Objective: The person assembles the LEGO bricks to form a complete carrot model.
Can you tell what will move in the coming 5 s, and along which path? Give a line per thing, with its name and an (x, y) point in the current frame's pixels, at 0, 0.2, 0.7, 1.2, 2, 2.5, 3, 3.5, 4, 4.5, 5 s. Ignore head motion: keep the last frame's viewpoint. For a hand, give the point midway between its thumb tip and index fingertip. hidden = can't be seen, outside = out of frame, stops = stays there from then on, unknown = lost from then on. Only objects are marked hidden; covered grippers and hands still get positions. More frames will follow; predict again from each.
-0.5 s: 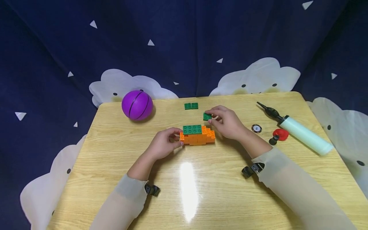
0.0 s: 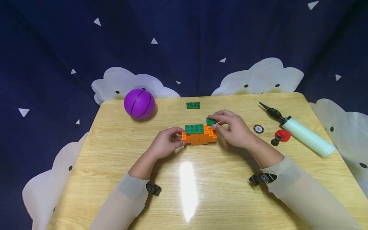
small green LEGO brick: (211, 121) (211, 123) (209, 128) stops
small green LEGO brick: (197, 105) (197, 105) (197, 105) (197, 105) (197, 105) (197, 105) (197, 105) (197, 105) (197, 105) (199, 109) (205, 114)
right hand: (212, 121) (212, 124) (209, 128) (209, 129) (210, 127) (212, 117) (208, 115) (204, 111) (200, 108) (201, 111) (207, 114)

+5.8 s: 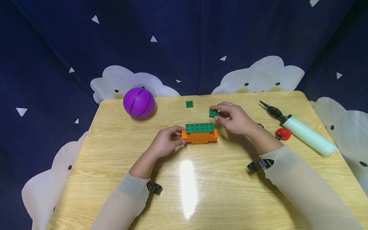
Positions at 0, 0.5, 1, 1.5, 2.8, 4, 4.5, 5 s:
small green LEGO brick: (213, 113) (216, 121) (215, 127) stops
left hand: (187, 135) (187, 136) (187, 136) (187, 136) (187, 136) (185, 122) (187, 112) (189, 107)
right hand: (214, 113) (217, 121) (215, 125) (214, 126) (219, 138) stops

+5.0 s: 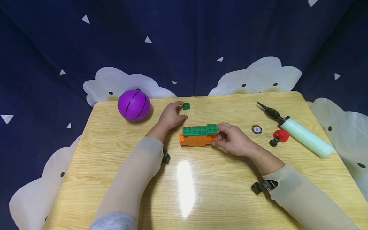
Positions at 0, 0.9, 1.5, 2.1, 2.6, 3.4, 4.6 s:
small green LEGO brick: (186, 106) (185, 111) (179, 118) (178, 120) (176, 123) (181, 131) (182, 131)
left hand: (186, 109) (185, 111) (181, 117) (181, 120) (178, 122) (184, 130) (188, 130)

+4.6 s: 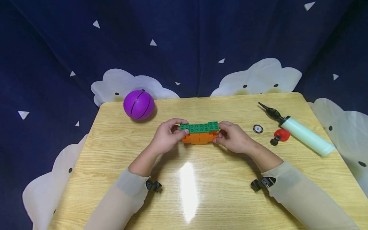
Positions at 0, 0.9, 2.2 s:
small green LEGO brick: (213, 126) (214, 126) (213, 117)
small green LEGO brick: (185, 128) (185, 128) (186, 118)
left hand: (190, 128) (185, 133) (189, 135)

